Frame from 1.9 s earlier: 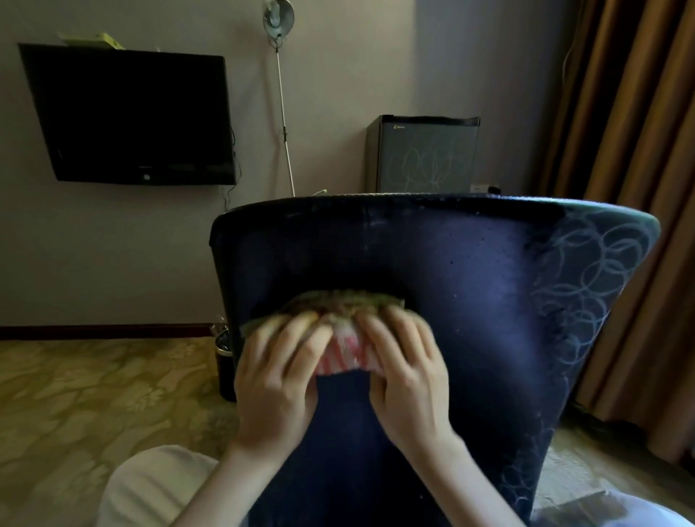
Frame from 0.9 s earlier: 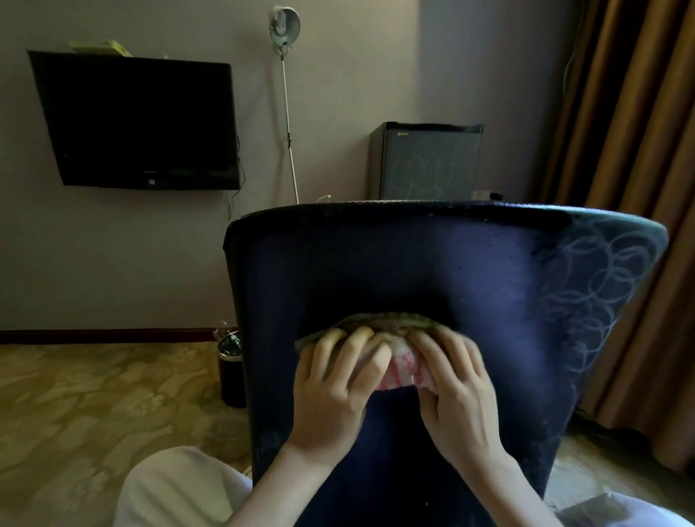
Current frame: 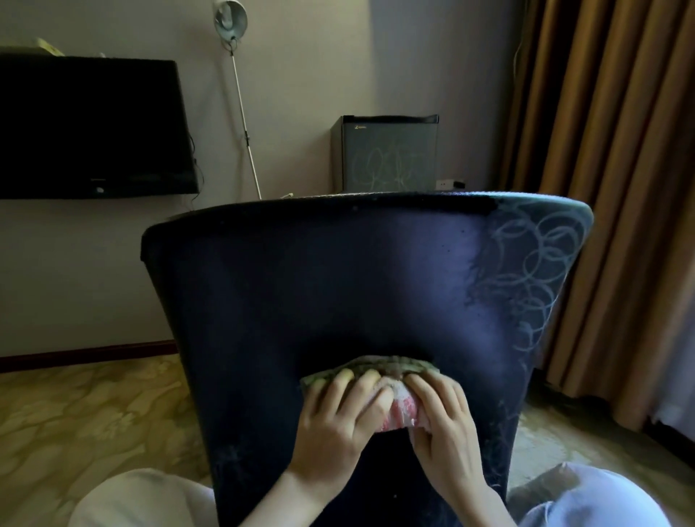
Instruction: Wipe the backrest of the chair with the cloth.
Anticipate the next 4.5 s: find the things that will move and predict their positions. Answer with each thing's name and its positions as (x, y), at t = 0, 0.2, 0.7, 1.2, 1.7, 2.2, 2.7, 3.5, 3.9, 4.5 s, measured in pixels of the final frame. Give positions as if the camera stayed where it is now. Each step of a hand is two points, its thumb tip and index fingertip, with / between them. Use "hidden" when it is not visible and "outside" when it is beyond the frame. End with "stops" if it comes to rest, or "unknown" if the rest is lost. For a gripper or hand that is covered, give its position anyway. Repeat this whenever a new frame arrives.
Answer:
pink-striped and green cloth: (389, 392) (405, 299) (436, 350) (368, 281) (319, 307) (223, 209) (322, 362) (449, 353) (523, 210) (460, 406)
left hand: (369, 389)/(387, 381) (379, 297)/(404, 283) (414, 351)/(435, 340) (328, 287)/(358, 261) (272, 333)/(298, 291) (187, 238)/(187, 187) (298, 391)/(309, 350) (423, 352)/(445, 337) (493, 210)/(518, 191) (439, 401)/(459, 390)
right hand: (414, 413)/(408, 371) (445, 321)/(436, 273) (458, 370)/(456, 331) (414, 299)/(396, 255) (366, 326)/(340, 280) (280, 233)/(259, 196) (367, 376)/(341, 343) (469, 385)/(466, 335) (547, 248)/(549, 194) (473, 427)/(471, 389)

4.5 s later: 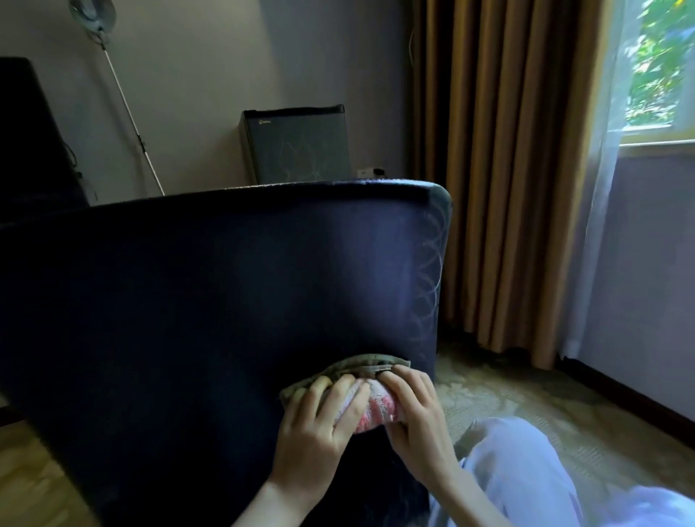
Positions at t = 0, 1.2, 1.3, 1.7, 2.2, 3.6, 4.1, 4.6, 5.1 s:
pink-striped and green cloth: (367, 392) (449, 200) (450, 195) (420, 365) (438, 256) (418, 426) (395, 310) (361, 394) (277, 415)
left hand: (340, 394)/(363, 377) (423, 190)/(445, 180) (418, 183)/(443, 172) (397, 367)/(416, 353) (411, 250)/(432, 240) (406, 426)/(416, 412) (365, 314)/(391, 295) (331, 400)/(357, 380) (244, 425)/(266, 401)
right hand: (386, 409)/(377, 373) (460, 231)/(454, 188) (459, 223)/(451, 177) (438, 390)/(426, 353) (459, 277)/(447, 242) (425, 448)/(420, 415) (416, 331)/(404, 292) (388, 416)/(374, 376) (319, 425)/(299, 382)

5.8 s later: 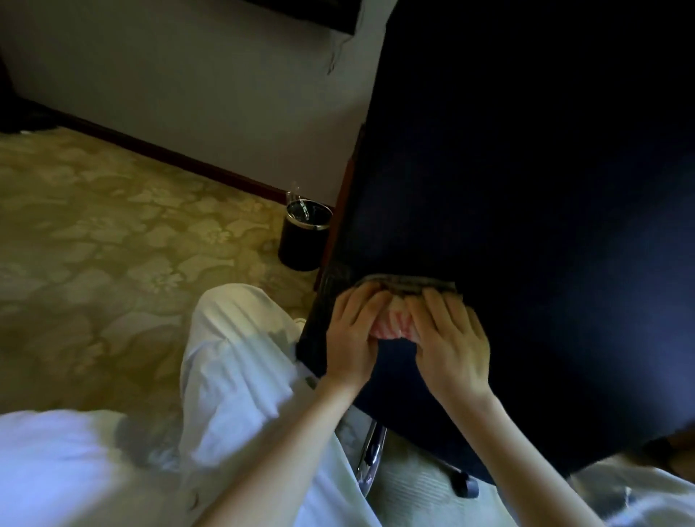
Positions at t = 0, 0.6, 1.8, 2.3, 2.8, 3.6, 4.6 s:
pink-striped and green cloth: (397, 309) (349, 222) (306, 260) (341, 284) (311, 263) (346, 296) (297, 298)
left hand: (382, 311)/(384, 291) (336, 248)/(334, 215) (313, 273)/(306, 252) (346, 299)/(341, 279) (314, 274)/(310, 256) (352, 319)/(349, 293) (298, 303)/(300, 299)
right hand: (431, 321)/(416, 302) (374, 218)/(363, 201) (324, 259)/(307, 240) (359, 288)/(350, 285) (333, 262)/(320, 252) (376, 309)/(359, 299) (292, 291)/(291, 284)

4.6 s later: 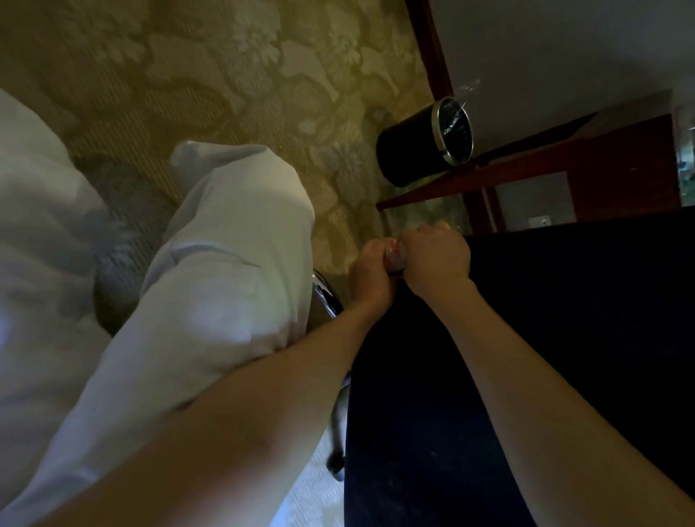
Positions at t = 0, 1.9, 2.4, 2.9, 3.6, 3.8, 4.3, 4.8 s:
pink-striped and green cloth: (395, 254) (381, 460) (382, 364) (376, 451) outside (407, 478) outside outside
black swivel office chair: (554, 375) (554, 375) (554, 375) (554, 375) (554, 375) (554, 375) (651, 406) (689, 420)
left hand: (387, 256)/(394, 253) (390, 468)/(394, 443) (382, 372)/(384, 352) (372, 463)/(374, 430) outside (392, 497)/(399, 481) outside outside
right hand: (404, 250)/(408, 238) outside/(388, 500) (396, 387)/(393, 375) (384, 472)/(380, 455) outside (403, 526)/(407, 508) outside outside

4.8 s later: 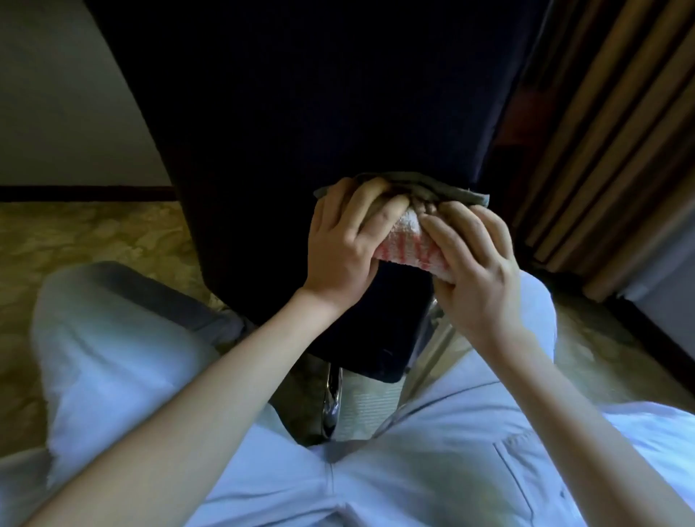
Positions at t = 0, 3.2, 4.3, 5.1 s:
pink-striped and green cloth: (408, 225) (519, 287) (525, 260) (502, 301)
black swivel office chair: (337, 136) (483, 182) stops
left hand: (381, 218)/(399, 194) (516, 265)/(515, 265) (537, 243)/(535, 245) (494, 282)/(477, 280)
right hand: (447, 239)/(435, 212) (500, 288)/(513, 276) (507, 264)/(515, 238) (490, 296)/(510, 276)

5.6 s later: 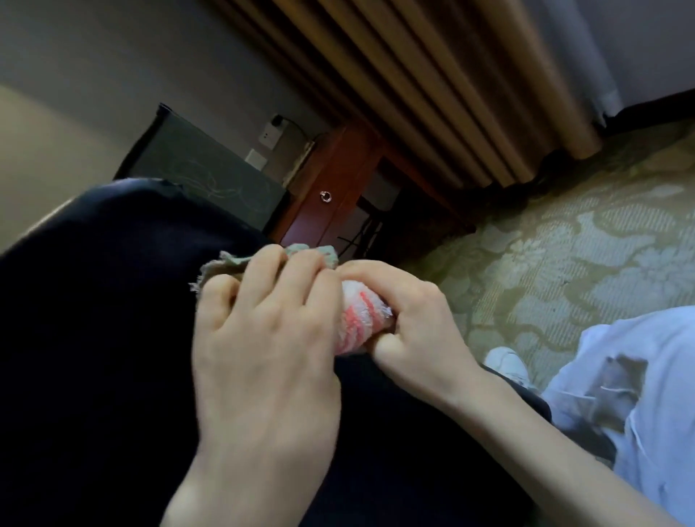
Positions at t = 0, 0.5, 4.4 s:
pink-striped and green cloth: (345, 304) (331, 375) outside
black swivel office chair: (174, 397) (174, 397) outside
left hand: (315, 330)/(333, 290) (291, 425)/(308, 363) unknown
right hand: (365, 329)/(328, 276) (369, 385)/(328, 335) outside

